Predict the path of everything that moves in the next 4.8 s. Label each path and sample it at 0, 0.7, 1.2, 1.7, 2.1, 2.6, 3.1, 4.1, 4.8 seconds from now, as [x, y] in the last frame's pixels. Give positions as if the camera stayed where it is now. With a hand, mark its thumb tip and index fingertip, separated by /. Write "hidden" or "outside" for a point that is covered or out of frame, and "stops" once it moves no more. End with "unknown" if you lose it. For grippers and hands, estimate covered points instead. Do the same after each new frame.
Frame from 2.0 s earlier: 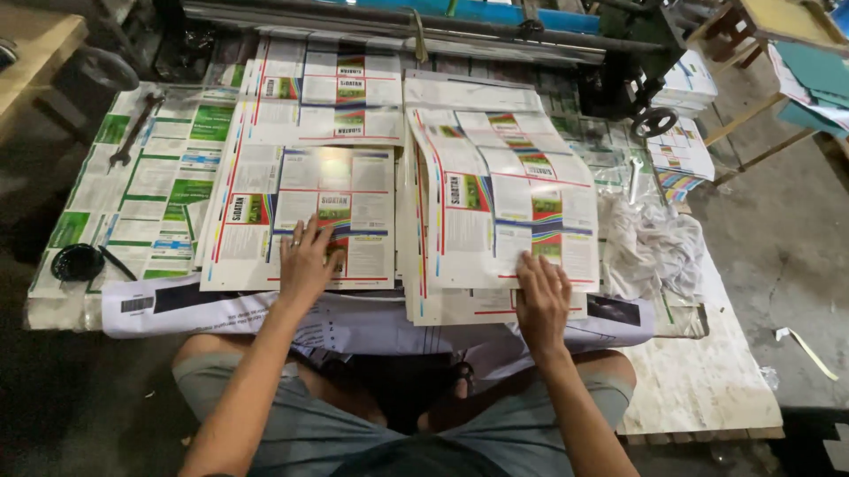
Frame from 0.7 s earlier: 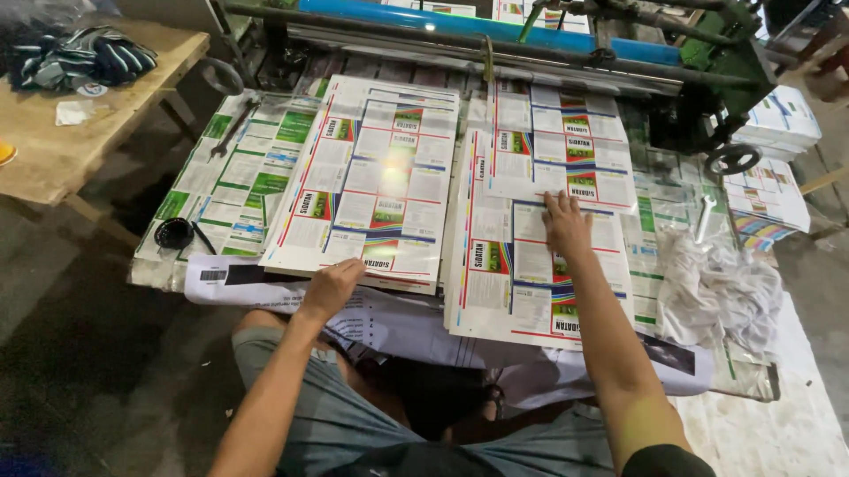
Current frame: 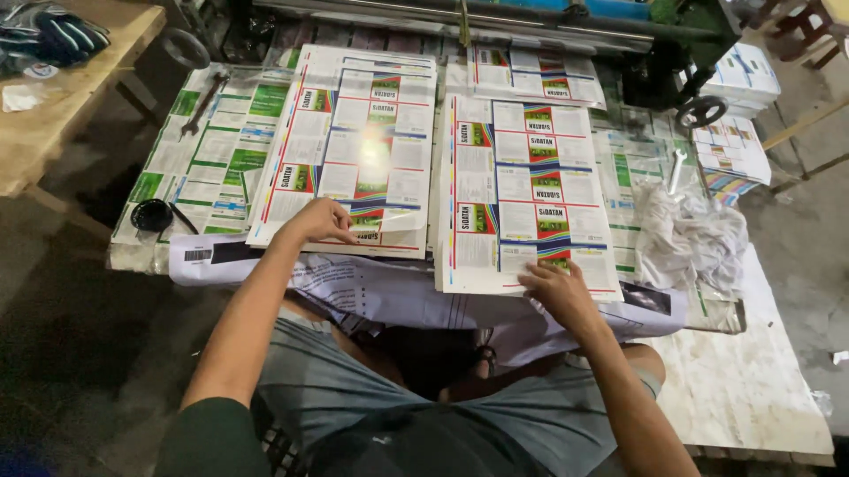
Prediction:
printed label sheet: [352, 156] [357, 146] [379, 109] [388, 85] [393, 51] [393, 51] hidden hidden hidden
printed label sheet: [527, 188] [532, 183] [548, 172] [550, 136] [541, 145] [546, 111] [543, 84] [543, 84] hidden
printed label sheet: hidden hidden [373, 207] [373, 207] [373, 207] [373, 207] [370, 151] [360, 165] [364, 157]
printed label sheet: hidden hidden hidden hidden hidden [535, 213] [535, 213] [534, 190] [546, 184]
left hand: [352, 242]/[341, 235] [343, 242]/[355, 228] [362, 195]/[372, 185] [388, 167]/[381, 141] [376, 252]/[365, 219] [367, 259]/[369, 227] [365, 251]/[370, 231] [361, 256]/[367, 241] [361, 245]/[368, 230]
right hand: [529, 295]/[521, 277] [530, 286]/[530, 272] [533, 284]/[535, 270] [551, 238]/[555, 231] [530, 257]/[523, 234] [536, 198]/[530, 181] [528, 199]/[522, 178] [544, 282]/[542, 280] [526, 280]/[548, 276]

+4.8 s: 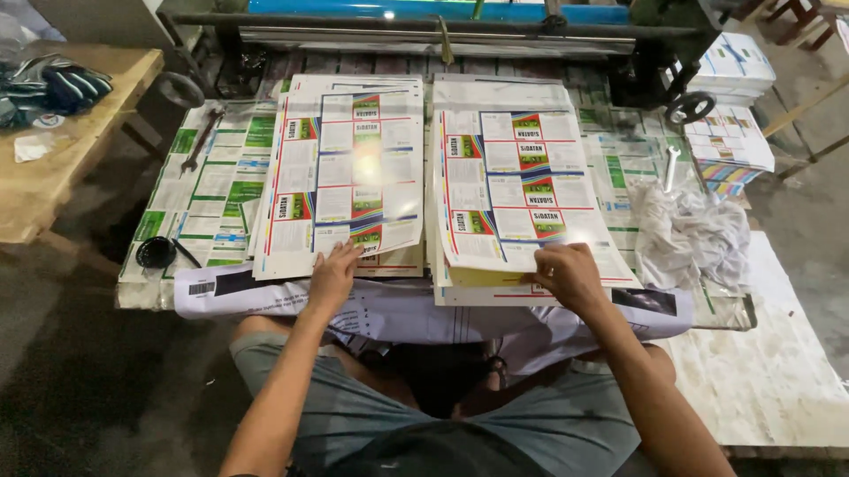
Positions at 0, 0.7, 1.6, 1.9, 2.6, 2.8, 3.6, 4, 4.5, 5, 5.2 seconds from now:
printed label sheet: [345, 175] [371, 125] [358, 81] [358, 81] hidden hidden hidden hidden hidden hidden hidden
printed label sheet: [520, 188] [547, 177] [509, 159] [515, 134] [522, 112] [509, 93] [509, 93] hidden hidden hidden hidden
printed label sheet: hidden [344, 178] [344, 178] [344, 178] [344, 178] [344, 178] [336, 186] [314, 174] [342, 161] [348, 111] [351, 103]
printed label sheet: hidden hidden hidden [510, 233] [510, 233] [510, 233] [510, 211] [489, 200] [499, 193] [521, 152] [518, 142]
left hand: [356, 261]/[362, 246] [371, 209]/[378, 195] [372, 251]/[362, 220] [370, 274]/[363, 242] [359, 284]/[362, 252] [360, 281]/[364, 254] [354, 261]/[357, 244] [334, 274]/[338, 248] [352, 251]/[355, 233] [353, 199]/[357, 180] [355, 192]/[357, 172]
right hand: [523, 282]/[545, 276] [538, 297]/[533, 274] [533, 287]/[522, 263] [535, 241]/[528, 221] [528, 187]/[525, 169] [512, 223]/[516, 197] [539, 303]/[528, 291] [533, 276]/[522, 266] [532, 287]/[532, 279] [528, 276]/[524, 253] [528, 273]/[522, 248]

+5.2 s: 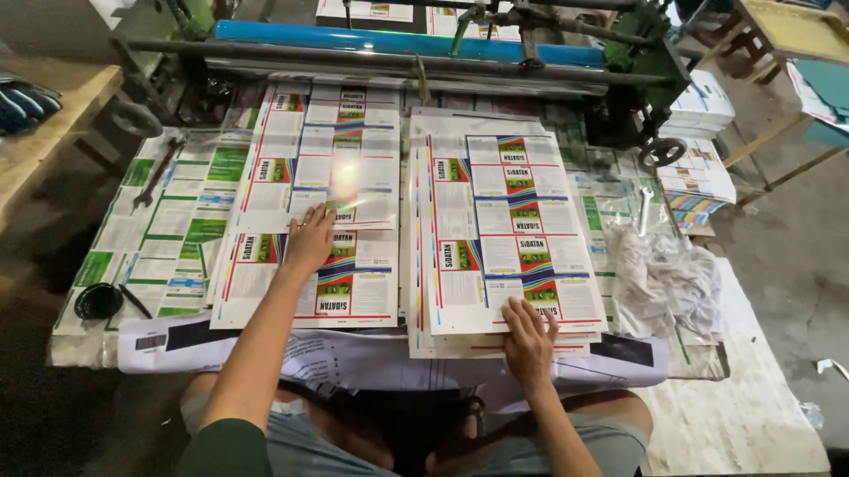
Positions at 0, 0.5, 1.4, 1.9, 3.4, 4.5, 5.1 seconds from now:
printed label sheet: [325, 148] [328, 119] [328, 119] hidden hidden hidden hidden
printed label sheet: [511, 228] [495, 215] [523, 216] [520, 178] hidden hidden hidden
printed label sheet: [318, 278] [318, 278] [318, 278] [301, 276] [295, 312] [354, 158] [327, 149]
printed label sheet: hidden hidden [517, 326] [517, 326] [534, 272] [531, 252] [536, 249]
left hand: [330, 230]/[333, 209] [358, 215]/[352, 188] [347, 330]/[342, 296] [349, 328]/[346, 301] [334, 331]/[340, 305] [355, 231]/[360, 211] [354, 312]/[345, 276]
right hand: [512, 330]/[507, 305] [521, 317]/[513, 290] [523, 280]/[507, 254] [514, 237]/[505, 213] [527, 363]/[526, 352] [525, 357]/[522, 330] [543, 331]/[542, 309]

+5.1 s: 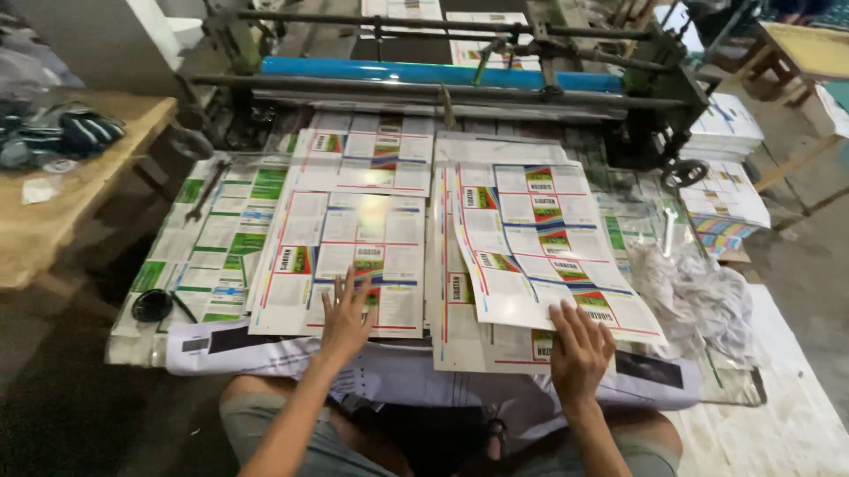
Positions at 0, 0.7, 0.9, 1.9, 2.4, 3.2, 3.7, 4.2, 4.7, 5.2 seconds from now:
printed label sheet: [544, 245] [540, 208] [540, 197] [514, 137] [514, 137] hidden hidden hidden hidden hidden
printed label sheet: [345, 262] [345, 262] [345, 262] [345, 262] [319, 250] [309, 271] [331, 283] [351, 272] [371, 236] [371, 166]
printed label sheet: hidden [521, 265] [521, 265] [521, 265] [521, 265] [521, 265] [521, 265] [532, 264] [534, 266] [527, 247]
left hand: [375, 312]/[367, 277] [252, 223]/[135, 161] [232, 207]/[127, 153] [365, 342]/[363, 302] [356, 330]/[362, 297] [347, 318]/[344, 317] [348, 339]/[341, 332] [352, 308]/[354, 295] [367, 297]/[375, 286] [377, 236]/[386, 228]
right hand: [555, 326]/[553, 304] [515, 315]/[521, 279] [516, 296]/[521, 262] unknown

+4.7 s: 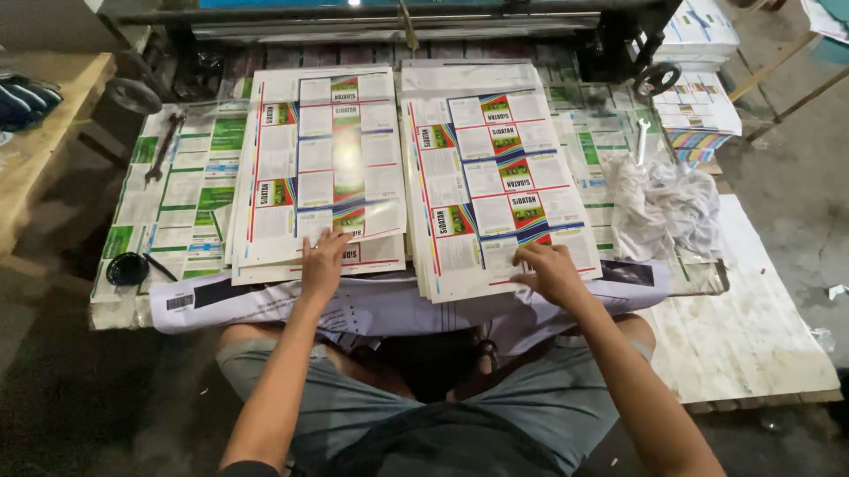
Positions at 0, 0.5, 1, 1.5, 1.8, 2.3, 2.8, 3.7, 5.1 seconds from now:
printed label sheet: [325, 162] [321, 96] [310, 49] [310, 49] [310, 49] hidden hidden hidden hidden
printed label sheet: [501, 188] [492, 168] [483, 151] [478, 110] [481, 92] [472, 76] [472, 76] hidden hidden
printed label sheet: hidden [299, 163] [299, 163] [299, 163] [299, 163] [299, 175] [305, 172] [328, 102] [328, 49]
printed label sheet: hidden hidden hidden [495, 223] [495, 223] [495, 223] [487, 182] [500, 162] [486, 101]
left hand: [343, 245]/[350, 234] [347, 184]/[355, 175] [370, 223]/[359, 201] [350, 272]/[345, 241] [344, 270]/[343, 245] [339, 265]/[339, 246] [341, 256]/[343, 238] [350, 176]/[354, 160] [343, 269]/[340, 249]
right hand: [512, 281]/[516, 264] [518, 268]/[522, 269] [523, 254]/[511, 237] [500, 205]/[493, 185] [494, 180]/[488, 163] [477, 226]/[478, 195] [499, 282]/[490, 264] [514, 264]/[514, 261] [488, 178]/[481, 162]

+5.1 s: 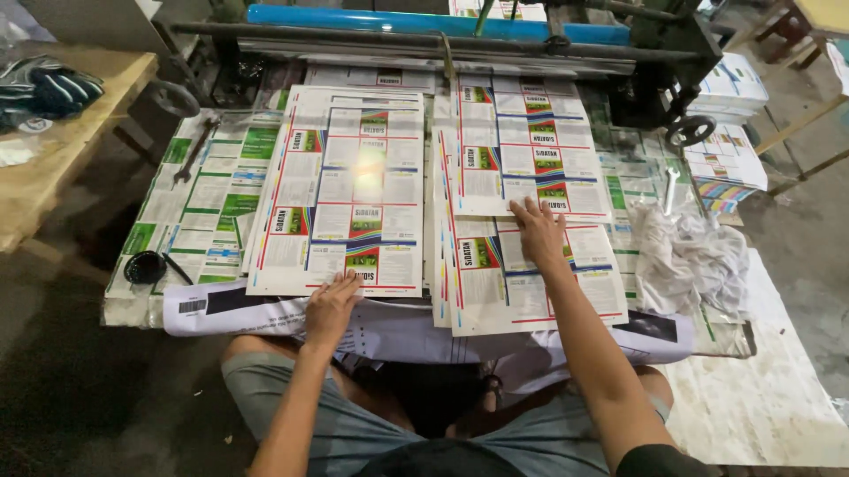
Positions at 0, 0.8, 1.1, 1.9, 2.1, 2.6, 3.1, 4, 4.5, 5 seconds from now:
printed label sheet: [527, 146] [530, 107] [530, 107] hidden hidden hidden hidden hidden hidden hidden
printed label sheet: [345, 196] [370, 196] [374, 199] [352, 167] [356, 149] [366, 115] [361, 102] hidden hidden hidden
printed label sheet: [531, 272] [529, 231] [529, 217] [533, 207] [533, 205] [531, 203] [518, 195] [523, 133] [509, 116] [509, 116]
printed label sheet: hidden hidden hidden [348, 266] [348, 266] [348, 266] [348, 266] [346, 193] [345, 204] [339, 195]
printed label sheet: hidden hidden hidden hidden hidden hidden hidden [514, 255] [514, 255] [512, 221]
left hand: [360, 296]/[359, 275] [357, 274]/[356, 272] [356, 272]/[352, 267] [355, 249]/[369, 227] [367, 226]/[374, 208] [373, 188]/[381, 162] [379, 291]/[363, 261] [361, 285]/[360, 275] [365, 297]/[361, 292] [342, 257]/[344, 242]
right hand: [517, 218]/[511, 201] [527, 333]/[524, 305] [533, 318]/[521, 302] [532, 307]/[530, 284] [530, 307]/[528, 283] [533, 303]/[529, 280] [525, 297]/[519, 275] [519, 200]/[515, 185] [502, 332]/[511, 283] [543, 317]/[534, 307]

